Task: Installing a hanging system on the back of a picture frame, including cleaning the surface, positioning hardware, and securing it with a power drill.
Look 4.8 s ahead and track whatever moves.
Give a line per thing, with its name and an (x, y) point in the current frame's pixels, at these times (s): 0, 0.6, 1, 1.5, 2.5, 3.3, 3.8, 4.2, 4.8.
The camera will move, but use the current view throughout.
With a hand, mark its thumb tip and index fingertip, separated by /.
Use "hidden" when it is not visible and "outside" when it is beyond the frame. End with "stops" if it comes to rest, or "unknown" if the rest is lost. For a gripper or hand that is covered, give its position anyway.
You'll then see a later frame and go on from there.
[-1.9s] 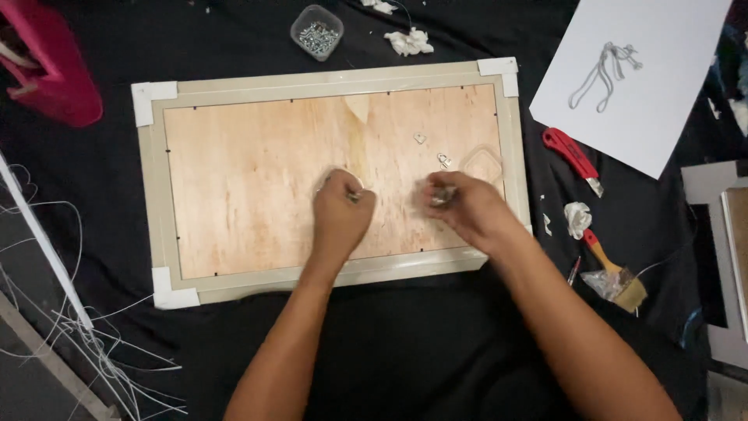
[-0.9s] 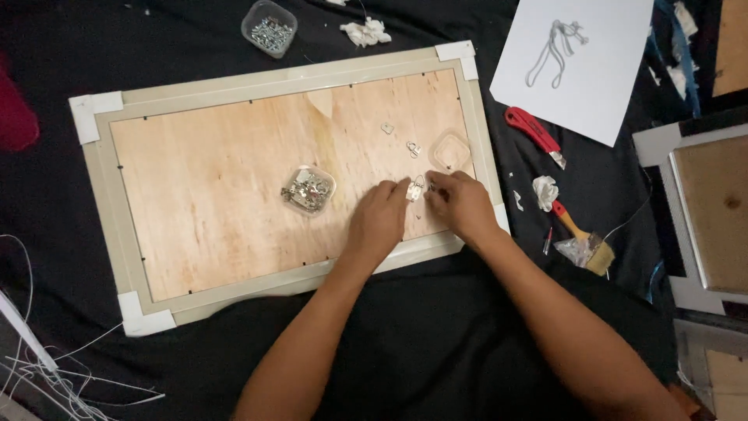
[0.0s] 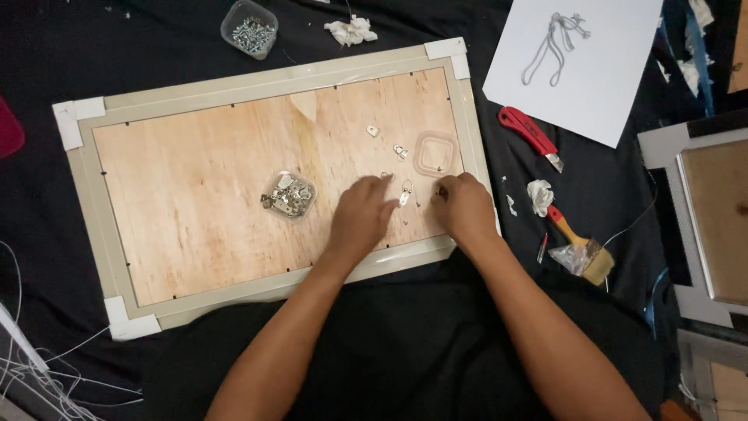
clear plastic tub of metal hangers: (290, 195) (290, 195) (290, 195) (290, 195) (290, 195) (284, 202) (295, 197) (297, 203) (315, 198)
clear square plastic lid: (435, 153) (435, 153) (435, 153) (435, 153) (435, 153) (435, 153) (435, 153) (435, 153) (329, 187)
small metal D-ring hanger: (404, 196) (404, 196) (403, 200) (397, 190) (375, 167) stops
left hand: (398, 199)/(391, 174) (397, 203)/(396, 199) (407, 209)/(402, 198) (393, 199)/(385, 202) (405, 219)/(401, 218) (257, 203)/(259, 169) (304, 230)/(269, 169) (295, 237)/(280, 175) (328, 231)/(308, 177)
right hand: (440, 198)/(441, 187) (439, 196)/(439, 189) (437, 181)/(438, 185) (418, 208)/(423, 205) (441, 166)/(446, 165) (295, 203)/(287, 186) (327, 208)/(321, 185) (386, 181)/(384, 151) (333, 211)/(328, 180)

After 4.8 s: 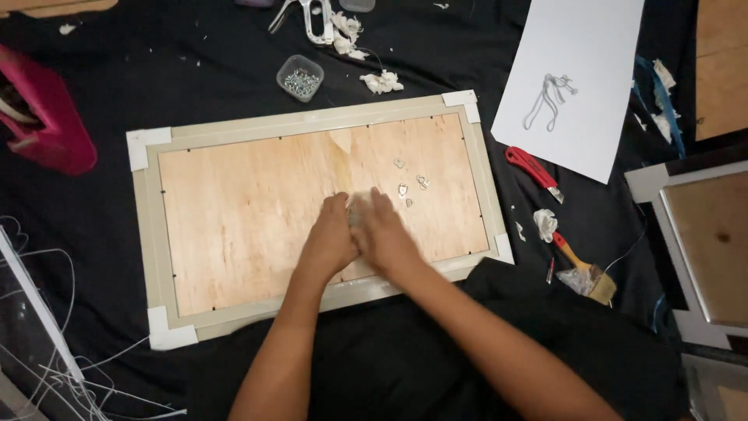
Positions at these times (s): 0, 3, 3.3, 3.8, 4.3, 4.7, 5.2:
clear plastic tub of metal hangers: (352, 214) (358, 219) (284, 192) (250, 191) stops
clear square plastic lid: (361, 207) (361, 217) (286, 188) (250, 188) stops
black cordless drill: hidden hidden (549, 339) (539, 192) (506, 213) (507, 214) (516, 213)
small metal D-ring hanger: (399, 163) (399, 163) (399, 163) (399, 163) (402, 167) (415, 169) hidden
left hand: (364, 242)/(347, 195) (370, 244)/(345, 198) (307, 199)/(257, 173) (391, 182)/(373, 164) (413, 166)/(402, 169) (411, 169)/(405, 160) (407, 186)/(400, 172)
right hand: (367, 226)/(362, 200) (736, 360)/(739, 380) (609, 286)/(503, 316) (598, 161)/(505, 155) (529, 172)/(497, 190) (524, 171)/(492, 190) (536, 171)/(507, 184)

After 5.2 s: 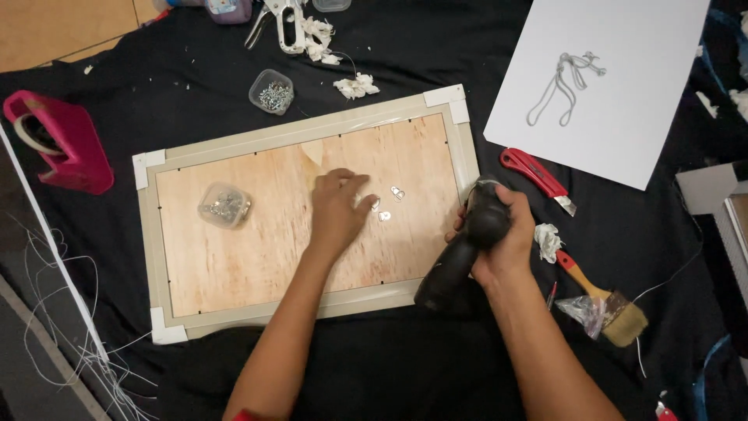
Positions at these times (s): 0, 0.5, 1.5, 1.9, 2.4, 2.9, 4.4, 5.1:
black cordless drill: (473, 237) (468, 236) (468, 235) (469, 235) (470, 237) (487, 232) (479, 236) (472, 217)
small metal D-ring hanger: (397, 192) (389, 165) (372, 108) (363, 109) (365, 110) (368, 111) (383, 107) (383, 107)
left hand: (374, 199)/(369, 183) (399, 197)/(398, 194) (367, 104)/(368, 97) (357, 104)/(359, 96) (363, 106)/(374, 100) (366, 110)/(366, 107) (373, 99)/(367, 86) (258, 91)/(261, 89)
right hand: (497, 188)/(467, 202) (488, 192)/(460, 205) (489, 189)/(457, 204) (491, 190)/(459, 204) (496, 190)/(464, 204) (520, 186)/(483, 199) (509, 189)/(473, 203) (473, 226)/(444, 193)

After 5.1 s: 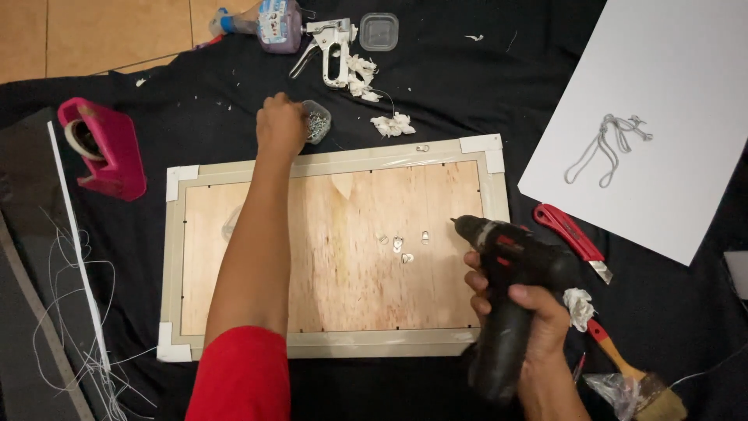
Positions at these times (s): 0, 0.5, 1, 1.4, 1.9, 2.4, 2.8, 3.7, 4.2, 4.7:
black cordless drill: (512, 278) (524, 265) (523, 266) (521, 266) (520, 265) (520, 266) (489, 266) (490, 267) (587, 251) (619, 268)
left hand: (299, 117)/(302, 115) (297, 124)/(299, 119) (303, 123)/(298, 119) (289, 114)/(296, 112) (299, 126)/(295, 122) (299, 110)/(295, 114) (335, 121)/(342, 115) (366, 238)/(375, 233) (420, 143)/(403, 144) (419, 152)/(396, 141)
right hand: (515, 291)/(483, 247) (526, 285)/(481, 235) (524, 284)/(481, 236) (522, 285)/(481, 237) (521, 284)/(480, 237) (521, 286)/(481, 238) (470, 301)/(462, 285) (471, 296)/(457, 273) (554, 266)/(546, 248) (584, 266)/(572, 256)

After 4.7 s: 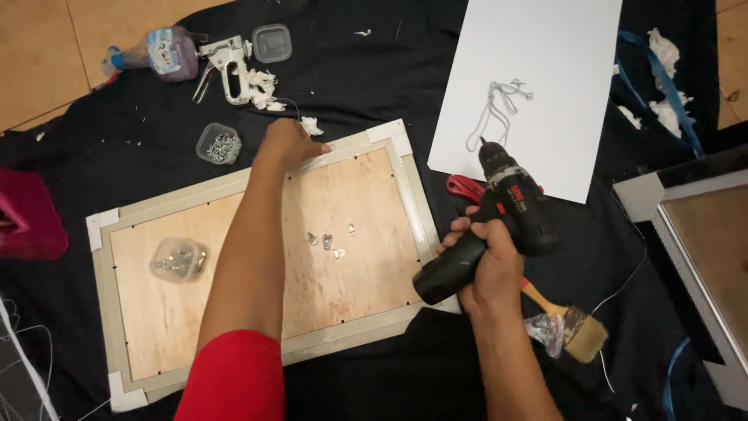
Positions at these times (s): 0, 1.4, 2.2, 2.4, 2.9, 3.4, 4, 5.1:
black cordless drill: (503, 218) (416, 235) (387, 250) (391, 249) (392, 246) (351, 284) (366, 184) (326, 106)
left hand: (331, 149)/(310, 144) (313, 192)/(318, 184) (312, 192)/(316, 179) (313, 193)/(318, 180) (312, 201)/(313, 190) (270, 269)/(272, 266) (307, 190)/(312, 184) (328, 140)/(333, 135)
right hand: (473, 222)/(466, 216) (392, 267)/(391, 253) (371, 283)/(371, 286) (375, 283)/(374, 281) (380, 279)/(380, 280) (352, 322)/(346, 317) (352, 203)/(370, 215) (292, 102)/(306, 105)

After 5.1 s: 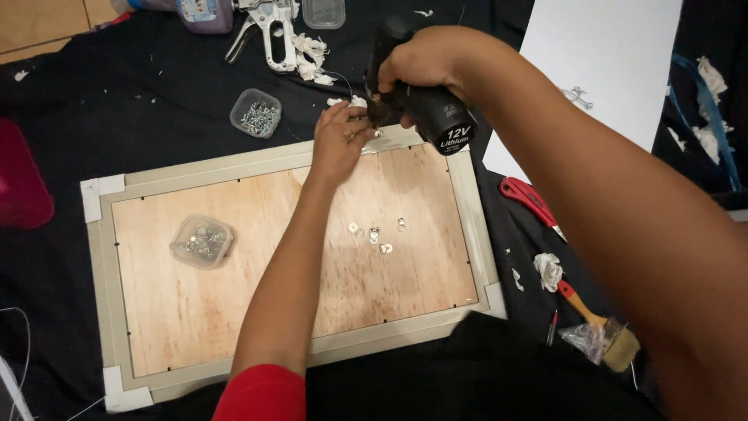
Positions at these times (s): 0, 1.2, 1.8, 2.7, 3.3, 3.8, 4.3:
black cordless drill: (415, 96) (411, 99) (396, 90) (383, 82) stops
right hand: (379, 86)/(388, 91) (378, 92)/(396, 108) (378, 99)/(398, 115) (377, 108)/(401, 118) (376, 109)/(403, 118) (380, 112)/(405, 119) (381, 113)/(401, 114)

